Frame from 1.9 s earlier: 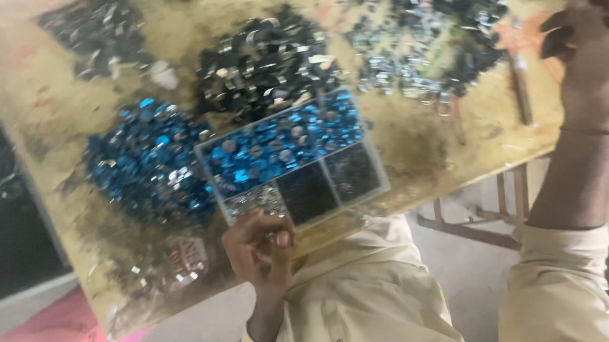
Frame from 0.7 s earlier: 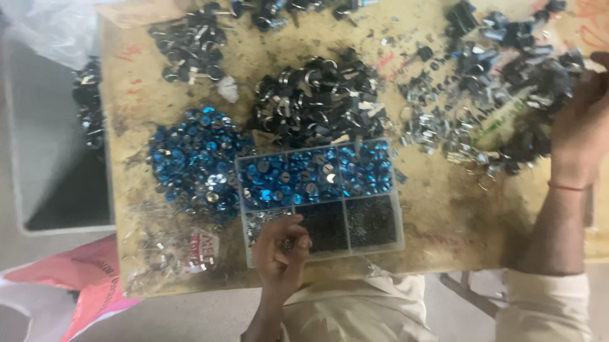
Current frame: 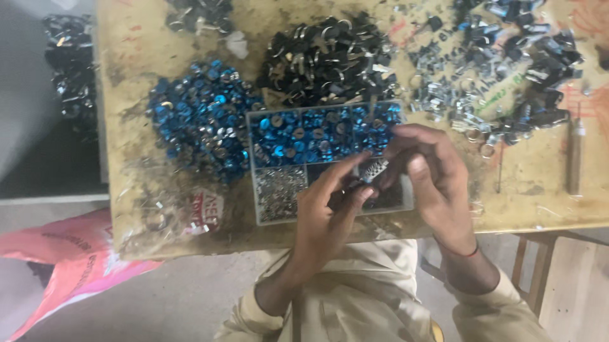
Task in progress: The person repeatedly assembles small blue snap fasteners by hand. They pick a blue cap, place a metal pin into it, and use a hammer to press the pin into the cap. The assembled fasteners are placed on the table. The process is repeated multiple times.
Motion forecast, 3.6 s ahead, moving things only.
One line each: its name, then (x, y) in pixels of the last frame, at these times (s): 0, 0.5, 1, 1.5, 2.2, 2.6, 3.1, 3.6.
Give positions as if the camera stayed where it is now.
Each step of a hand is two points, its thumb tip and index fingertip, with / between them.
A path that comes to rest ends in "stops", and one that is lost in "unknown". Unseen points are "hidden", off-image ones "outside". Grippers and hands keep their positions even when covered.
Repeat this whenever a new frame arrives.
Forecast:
lock cylinder with blue cap: (373, 171) (390, 180) (344, 224) (330, 220) hidden hidden (334, 219) (347, 229)
black-headed keys on a ring: (400, 163) (376, 192) (365, 229) (428, 199) (380, 213) (356, 220) (369, 208) (387, 193)
left hand: (370, 190)/(364, 156) (347, 222)/(322, 177) (341, 231)/(344, 218) (324, 219)/(337, 219) (339, 225)/(348, 230) (346, 230)/(353, 225) (329, 229)/(338, 217) (341, 233)/(353, 225)
right hand: (401, 166)/(396, 140) (387, 198)/(371, 189) (359, 240)/(356, 223) (413, 207)/(399, 181) (357, 231)/(327, 202) (372, 231)/(347, 188) (404, 217)/(370, 200) (380, 211)/(402, 162)

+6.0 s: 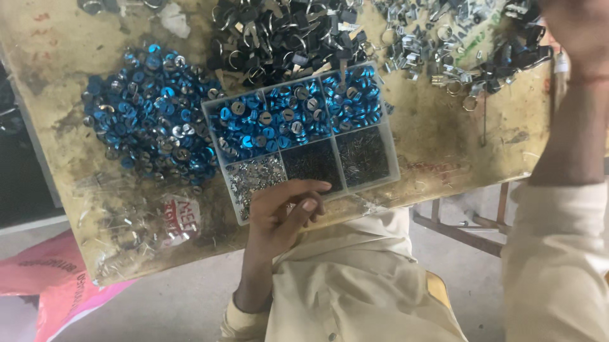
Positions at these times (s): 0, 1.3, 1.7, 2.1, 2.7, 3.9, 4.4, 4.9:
metal lock cylinder: hidden (337, 221) (311, 222) (339, 234) (344, 269) (322, 243) (318, 245) (313, 237)
left hand: (311, 199)/(322, 185) (335, 225)/(337, 213) (307, 230)/(311, 211) (338, 242)/(340, 223) (344, 285)/(346, 268) (321, 248)/(326, 244) (317, 250)/(322, 246) (309, 240)/(314, 238)
right hand: outside/(535, 3) (379, 225)/(357, 214) (435, 138)/(431, 102) (322, 163)/(302, 152) (223, 210)/(212, 216) (341, 234)/(327, 233) (331, 241)/(321, 230) (327, 237)/(316, 227)

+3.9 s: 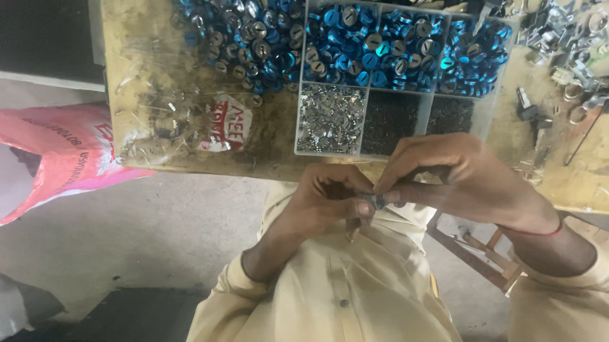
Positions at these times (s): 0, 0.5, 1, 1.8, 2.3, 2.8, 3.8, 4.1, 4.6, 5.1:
metal lock cylinder: (371, 200) (366, 202) (361, 192) (369, 203) (372, 205) (367, 200) (370, 206) stops
left hand: (371, 205)/(372, 203) (365, 206)/(367, 204) (357, 194)/(361, 193) (366, 205)/(369, 206) (366, 206)/(371, 206) (361, 202)/(365, 203) (361, 207)/(365, 208) stops
right hand: (397, 199)/(385, 193) (384, 201)/(379, 187) (382, 196)/(378, 182) (391, 203)/(389, 187) (388, 204)/(390, 186) (380, 197)/(384, 183) (383, 197)/(384, 189) (386, 199)/(389, 190) stops

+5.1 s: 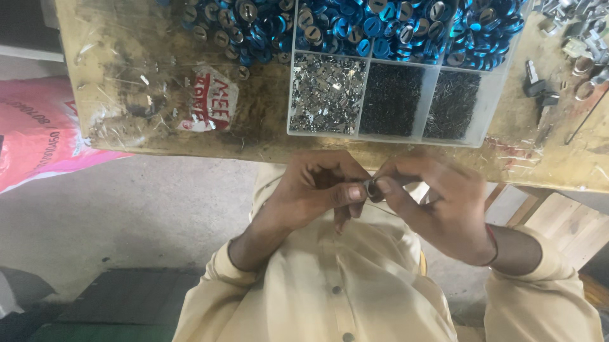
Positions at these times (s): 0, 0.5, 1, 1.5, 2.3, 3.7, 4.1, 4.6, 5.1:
metal lock cylinder: (370, 188) (371, 186) (372, 186) (365, 172) (375, 171) (393, 177) (390, 170) (387, 163) (394, 163)
blue slotted cap: hidden hidden hidden hidden (459, 37) (397, 177) (397, 171) (397, 164) (400, 167)
left hand: (361, 188)/(363, 191) (361, 187)/(363, 191) (363, 188)/(365, 190) (360, 176)/(367, 171) (372, 173)/(377, 166) (382, 186)/(388, 177) (396, 179)/(399, 169) (389, 171)/(401, 152) (392, 171)/(404, 157)
right hand: (383, 182)/(390, 169) (383, 180)/(389, 169) (384, 179)/(389, 169) (385, 181)/(386, 165) (468, 45)/(478, 35) (410, 173)/(400, 168) (414, 167)/(420, 157) (448, 157)/(452, 132) (534, 99)/(553, 84)

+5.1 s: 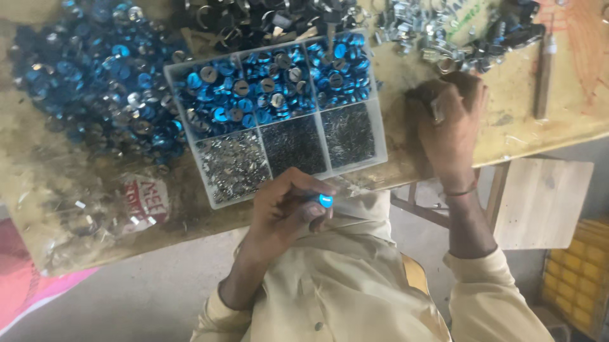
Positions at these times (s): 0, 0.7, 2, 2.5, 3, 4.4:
metal lock cylinder: (319, 199) (307, 191) hidden hidden hidden hidden
black-headed keys on a ring: (430, 99) (343, 185) hidden hidden hidden hidden
blue slotted cap: (325, 200) (314, 190) hidden hidden hidden hidden
lock cylinder with blue cap: hidden hidden hidden hidden outside (314, 200)
left hand: (320, 205)/(325, 191) (314, 198)/(314, 182) (283, 173)/(281, 141) (289, 170)/(300, 158) (296, 169)/(301, 146) (312, 205)/(317, 190)
right hand: (423, 102)/(428, 88) (359, 193)/(344, 183) unknown

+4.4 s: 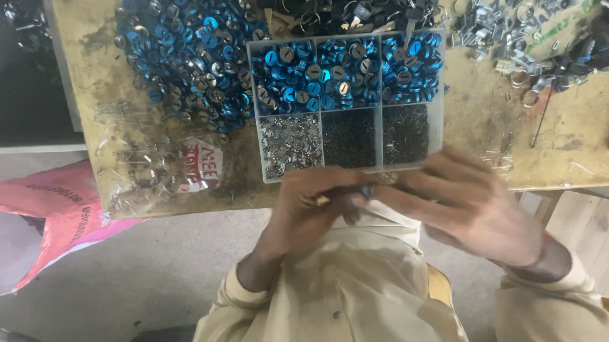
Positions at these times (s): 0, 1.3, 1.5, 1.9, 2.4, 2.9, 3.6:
lock cylinder with blue cap: (363, 192) (356, 197) (315, 190) (357, 204) (361, 199) (371, 201) (356, 189)
black-headed keys on a ring: (395, 181) (400, 199) (399, 190) (396, 167) (421, 197) (430, 187) (381, 182)
left hand: (360, 197)/(368, 183) (348, 202)/(354, 184) (319, 193)/(329, 179) (350, 211)/(360, 191) (357, 205)/(367, 184) (367, 207)/(379, 187) (347, 192)/(362, 186)
right hand: (415, 201)/(387, 189) (403, 209)/(370, 191) (435, 193)/(411, 150) (396, 199)/(402, 159) (401, 205)/(429, 201) (417, 198)/(441, 196) (373, 192)/(375, 179)

